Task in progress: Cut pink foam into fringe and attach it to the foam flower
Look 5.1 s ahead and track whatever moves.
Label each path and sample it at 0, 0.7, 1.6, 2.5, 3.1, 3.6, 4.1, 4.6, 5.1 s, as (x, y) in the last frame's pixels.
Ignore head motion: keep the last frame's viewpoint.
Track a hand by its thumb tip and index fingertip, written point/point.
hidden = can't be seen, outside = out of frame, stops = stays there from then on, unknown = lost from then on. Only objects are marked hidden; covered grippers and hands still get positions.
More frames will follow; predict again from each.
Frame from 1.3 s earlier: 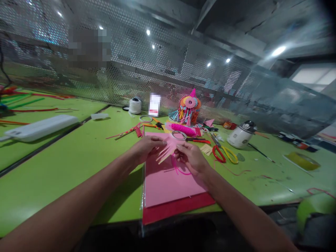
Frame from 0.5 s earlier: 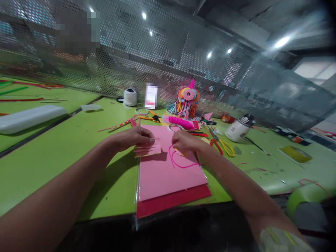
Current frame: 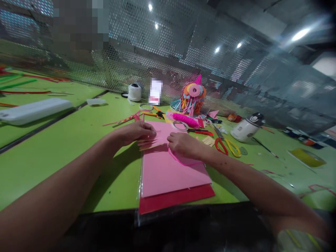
pink foam fringe: (150, 142) (152, 135) (156, 147) (159, 140) (157, 142) (153, 139) (151, 141) (150, 137) (148, 136)
thin white tape roll: (181, 126) (181, 126) (181, 126) (181, 126) (181, 126) (181, 126) (181, 126) (179, 125) (171, 118)
left hand: (156, 135)/(155, 138) (154, 128)/(154, 129) (164, 140)/(160, 142) (165, 134)/(163, 135) (166, 135)/(163, 138) (160, 131)/(158, 134) (160, 134)/(159, 136) (158, 128)/(158, 131) (155, 124)/(153, 130)
right hand: (173, 146)/(174, 149) (167, 146)/(164, 148) (174, 141)/(172, 142) (170, 137)/(171, 143) (168, 139)/(171, 145) (172, 141)/(172, 145) (183, 128)/(183, 132) (181, 124)/(181, 128) (178, 122)/(177, 125)

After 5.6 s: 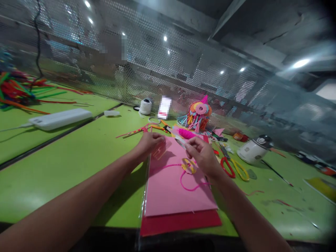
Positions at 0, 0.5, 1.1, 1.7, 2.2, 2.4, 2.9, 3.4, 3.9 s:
left hand: (166, 140)/(165, 144) (165, 134)/(166, 137) (166, 136)/(166, 141) (166, 137)/(167, 140) (168, 137)/(169, 139) (169, 136)/(169, 140) (169, 137)/(168, 141) stops
right hand: (187, 145)/(188, 149) (181, 146)/(184, 152) stops

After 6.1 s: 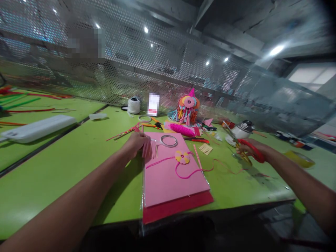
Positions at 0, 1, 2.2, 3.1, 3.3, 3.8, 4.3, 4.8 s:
pink foam fringe: (150, 148) (152, 149) (148, 142) (145, 146) (145, 147) (151, 149) (160, 157) (161, 158)
thin white tape roll: (169, 141) (169, 141) (169, 141) (169, 141) (168, 141) (196, 139) (201, 142) (201, 142)
red and yellow scissors: (242, 145) (169, 168) (174, 168) (216, 148) stops
left hand: (152, 139)/(149, 140) (151, 141)/(146, 141) (147, 133)/(144, 133) (152, 136)/(148, 140) (154, 138)/(149, 143) (159, 140)/(156, 144) (165, 146)/(163, 145) (165, 145)/(163, 147)
right hand: (237, 148)/(236, 146) (162, 154)/(161, 167) (165, 158)/(166, 169) (209, 144)/(210, 143) (175, 137)/(178, 139) (202, 137)/(201, 140) (165, 145)/(166, 148) (167, 148)/(170, 151)

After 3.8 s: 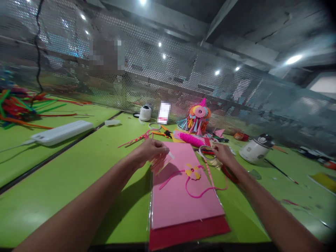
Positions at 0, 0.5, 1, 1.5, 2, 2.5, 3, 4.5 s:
pink foam fringe: (161, 160) (171, 171) (171, 172) (169, 171) (169, 169) (170, 168) (165, 159) (182, 178)
thin white tape roll: (207, 152) (215, 158) stops
left hand: (170, 152)/(166, 155) (177, 159)/(173, 157) (176, 157)/(174, 159) (176, 155)/(173, 159) (177, 155)/(173, 159) (176, 156)/(174, 160) (173, 150)/(173, 153) (176, 163)/(175, 168)
right hand: (214, 149)/(212, 152) (176, 158)/(177, 160) (178, 161)/(181, 165) (178, 163)/(180, 165) (178, 164)/(175, 158) (179, 158)/(179, 159) (188, 154)/(188, 151) (181, 159)/(181, 165)

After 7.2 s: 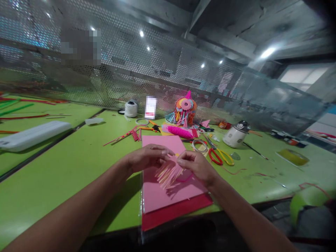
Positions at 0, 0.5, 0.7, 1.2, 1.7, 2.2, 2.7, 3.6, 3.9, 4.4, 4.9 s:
pink foam fringe: (170, 172) (167, 165) (164, 160) (146, 154) (146, 163) (155, 162) (153, 154) (156, 159) (150, 154) (154, 162) (154, 159)
left hand: (170, 156)/(175, 156) (173, 156)/(172, 159) (168, 151)/(166, 154) (152, 147)/(152, 149) (155, 156)/(152, 159) (153, 146)/(155, 149) (152, 142)/(155, 142) (159, 151)/(161, 136) (157, 147)/(158, 135) (160, 157)/(167, 139) (161, 158)/(168, 143)
right hand: (177, 161)/(180, 165) (174, 158)/(175, 161) (181, 152)/(175, 158) (177, 156)/(175, 155) (164, 175)/(165, 178) (169, 159)/(167, 160) (167, 155)/(165, 156) (167, 158)/(163, 155) (172, 159)/(166, 155) (166, 153)/(167, 154) (165, 153)/(165, 155)

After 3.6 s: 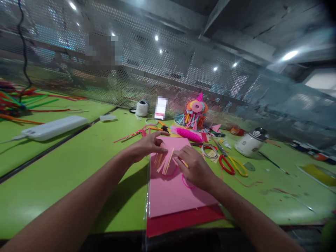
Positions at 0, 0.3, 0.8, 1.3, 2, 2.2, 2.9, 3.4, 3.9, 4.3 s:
pink foam fringe: (165, 160) (159, 154) (162, 164) (163, 160) (155, 152) (153, 147) (154, 146) (159, 148) (162, 153) (157, 154)
pink and yellow foam flower with yarn: (190, 165) (190, 165) (190, 165) (190, 165) (190, 165) (190, 165) (198, 158) (205, 166) (205, 184) (182, 174)
left hand: (168, 152)/(171, 137) (166, 148)/(168, 135) (169, 158)/(176, 141) (170, 160)/(178, 145) (164, 150)/(164, 151) (160, 145)/(162, 147) (160, 145)/(158, 147) (164, 148)/(162, 151) (168, 153)/(166, 155) (164, 153)/(160, 155)
right hand: (177, 160)/(172, 157) (182, 162)/(175, 157) (175, 155)/(176, 157) (174, 155)/(174, 157) (183, 154)/(179, 152) (184, 158)/(180, 155) (194, 166)/(195, 164) (202, 170)/(199, 170) (192, 163)/(193, 165) (174, 157)/(174, 158)

